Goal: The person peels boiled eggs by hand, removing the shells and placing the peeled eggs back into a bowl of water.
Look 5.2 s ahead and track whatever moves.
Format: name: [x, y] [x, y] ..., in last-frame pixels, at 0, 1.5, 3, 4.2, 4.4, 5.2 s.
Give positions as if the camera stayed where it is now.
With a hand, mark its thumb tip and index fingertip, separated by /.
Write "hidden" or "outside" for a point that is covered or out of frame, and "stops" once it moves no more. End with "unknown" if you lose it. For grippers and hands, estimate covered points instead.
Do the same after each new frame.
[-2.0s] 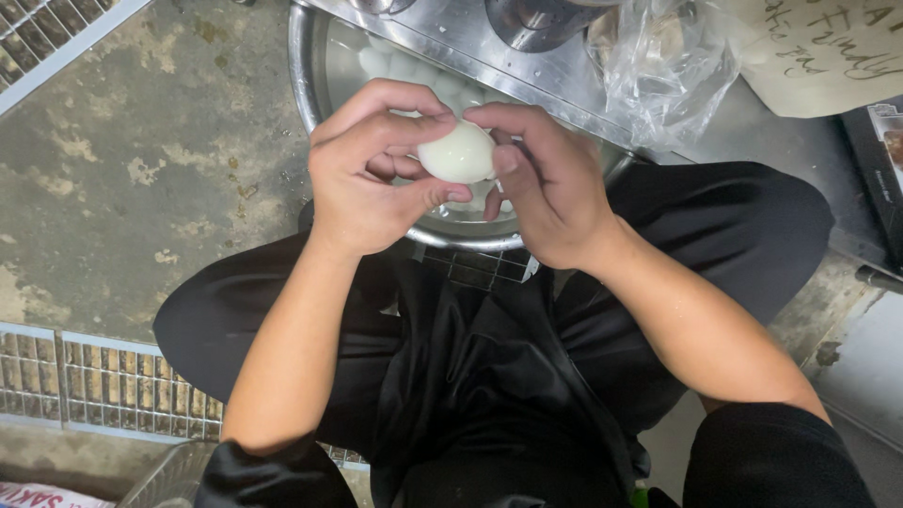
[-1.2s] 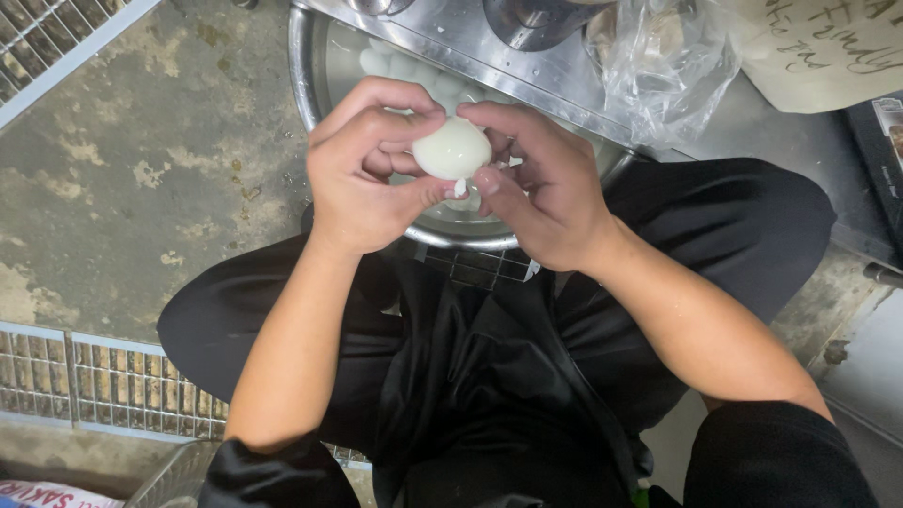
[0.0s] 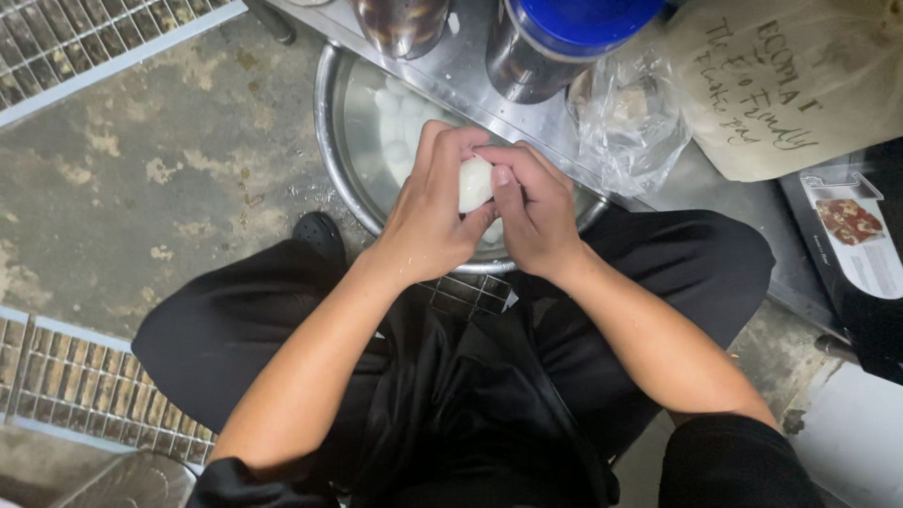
pale boiled egg: [474, 183] [462, 196] [461, 182] [439, 183] [447, 184] [463, 189]
left hand: [491, 206]/[482, 135] [496, 213]/[465, 152] [443, 160]/[455, 145] [414, 135]/[446, 150] [431, 141]/[457, 163] [442, 148]/[471, 162]
right hand: [501, 167]/[483, 154] [494, 174]/[490, 165] [492, 175]/[484, 158] [492, 169]/[505, 163] [505, 180]/[490, 170] [504, 164]/[499, 152]

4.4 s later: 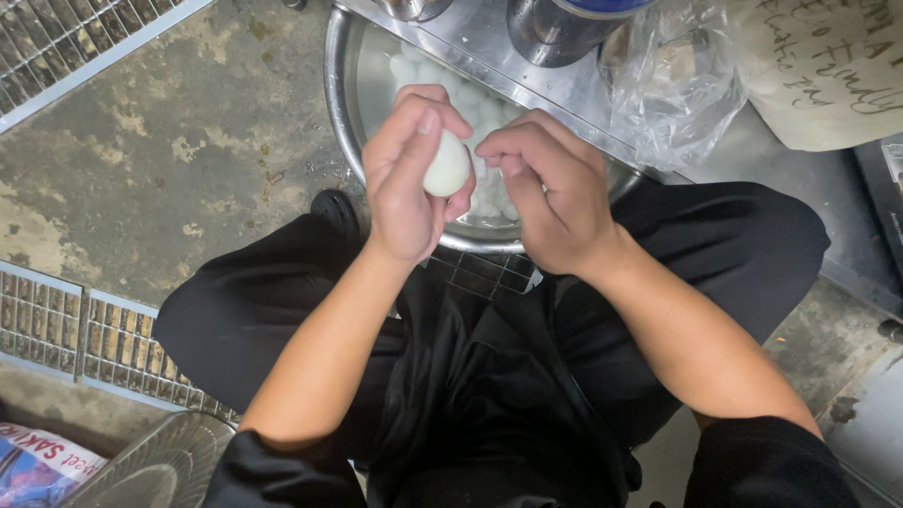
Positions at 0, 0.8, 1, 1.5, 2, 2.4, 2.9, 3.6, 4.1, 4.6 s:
pale boiled egg: [444, 164] [463, 169] [459, 165] [459, 192] [452, 188] [473, 178] [478, 173] [473, 170] [437, 125] [434, 165]
white eggshell pieces: hidden [496, 153] [509, 162] [510, 172] [511, 183] [518, 179] [500, 142] [515, 167] [509, 169] hidden
left hand: [424, 117]/[456, 140] [433, 126]/[472, 138] [427, 99]/[472, 140] [427, 117]/[452, 154] [472, 196]/[451, 122] [492, 199]/[474, 129] [490, 205]/[473, 130] [471, 201]/[476, 123] [450, 148]/[451, 105] [437, 185]/[442, 153]
right hand: [509, 158]/[492, 148] [510, 139]/[503, 126] [526, 129]/[514, 137] [490, 177]/[474, 156] [516, 142]/[506, 139] [476, 183]/[482, 157] [512, 137]/[508, 144] [512, 152]/[498, 133] [524, 159]/[502, 152] [528, 199]/[533, 160]

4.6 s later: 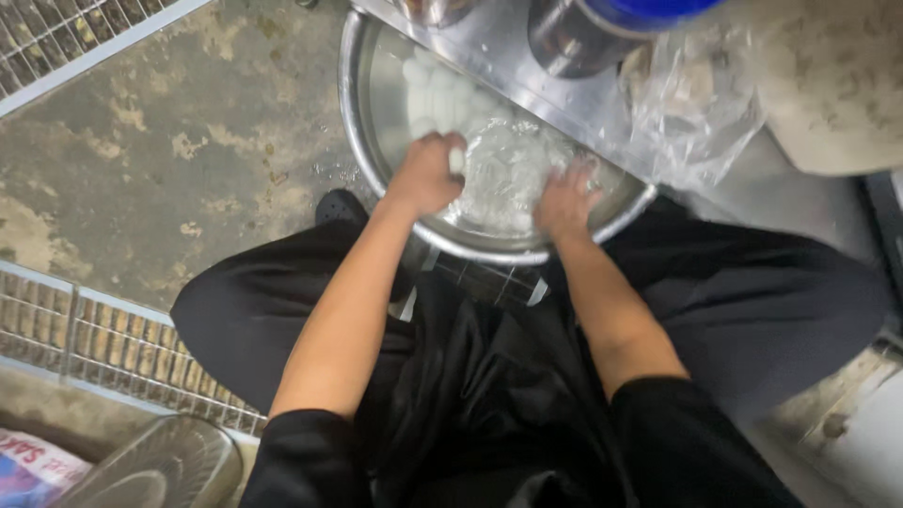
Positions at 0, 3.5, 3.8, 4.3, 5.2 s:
pale boiled egg: [454, 159] hidden [519, 120] [532, 155] [519, 156]
left hand: [456, 180]/[463, 147] [467, 163]/[460, 170] [475, 132]/[481, 122] [501, 181]/[505, 152] [498, 180]/[488, 173]

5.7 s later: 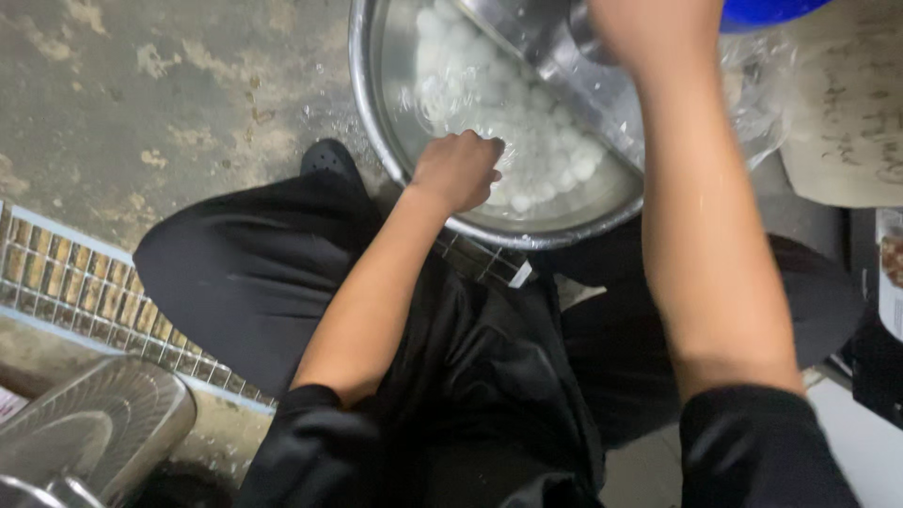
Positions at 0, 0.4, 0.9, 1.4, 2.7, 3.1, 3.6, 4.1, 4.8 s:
white boiled egg: hidden hidden hidden hidden [540, 140] [582, 92] [578, 108] [519, 117] [518, 162]
left hand: [492, 177]/[487, 162] [455, 187]/[461, 175] [430, 107]/[432, 87] [451, 129]/[438, 121] [449, 169]/[463, 166] [450, 167]/[465, 160] [455, 161]/[474, 151] [524, 162]/[536, 93] [527, 187]/[542, 135]

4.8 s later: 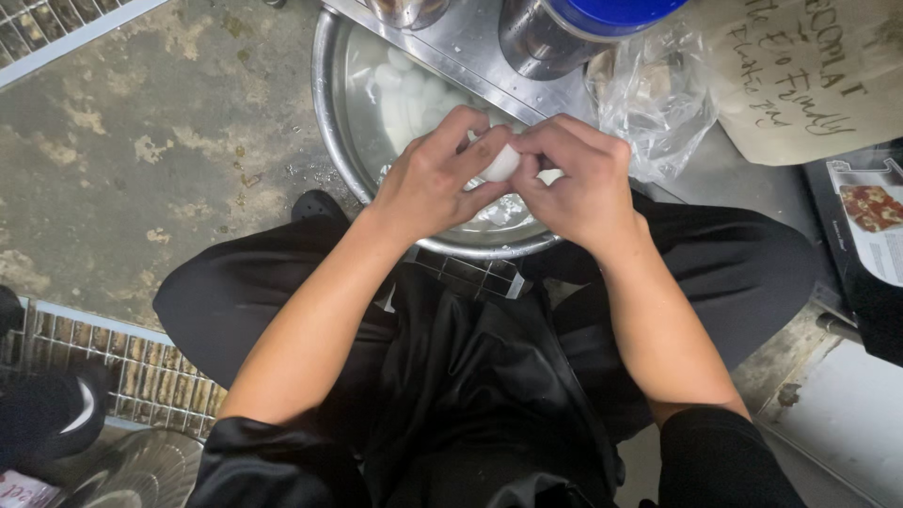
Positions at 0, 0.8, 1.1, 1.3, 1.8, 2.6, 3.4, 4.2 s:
white boiled egg: [498, 161] [490, 158] [493, 162] [493, 169] [494, 186] [508, 162] [514, 160] [505, 173]
left hand: [512, 185]/[514, 132] [512, 187]/[501, 128] [517, 197]/[507, 134] [515, 193]/[506, 136] [513, 218]/[517, 173] [530, 171]/[528, 143] [531, 164]/[522, 149] [519, 195]/[509, 174]
right hand: [528, 149]/[518, 136] [522, 176]/[526, 167] [533, 172]/[523, 138] [519, 183]/[510, 156] [520, 203]/[522, 186] [534, 170]/[530, 148] [530, 170]/[530, 144] [511, 194]/[524, 179]

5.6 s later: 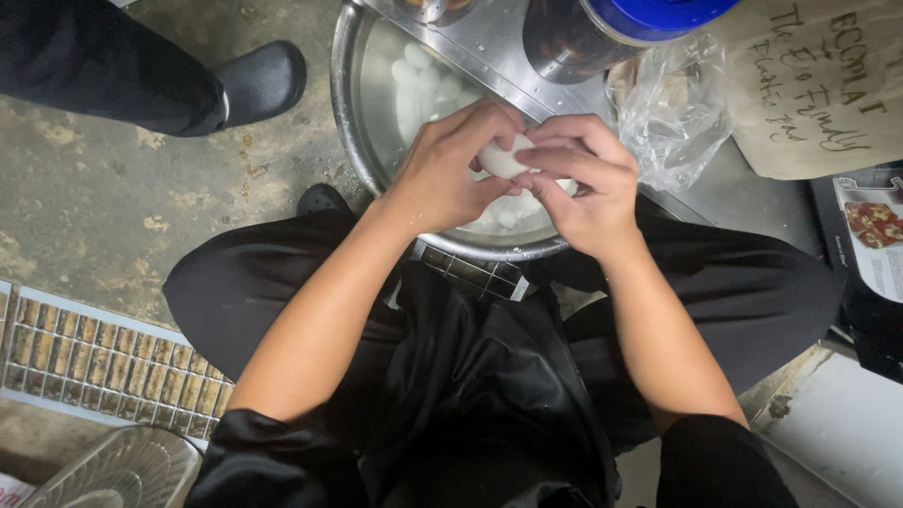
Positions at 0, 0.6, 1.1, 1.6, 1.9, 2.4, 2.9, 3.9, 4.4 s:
white boiled egg: [506, 157] [510, 155] [504, 158] [507, 157] [507, 160] [512, 162] [507, 165] [496, 181] [495, 161]
left hand: [525, 186]/[507, 144] [528, 186]/[514, 142] [523, 188]/[521, 134] [526, 188]/[516, 135] [523, 186]/[513, 139] [516, 179]/[514, 136] [498, 153]/[511, 136] [489, 152]/[503, 155] [484, 127]/[508, 137]
right hand: [520, 175]/[523, 158] [522, 170]/[538, 152] [527, 173]/[545, 147] [523, 179]/[536, 143] [520, 182]/[533, 161] [505, 200]/[533, 164] [503, 201]/[533, 153] [483, 227]/[531, 190] [483, 189]/[515, 149]

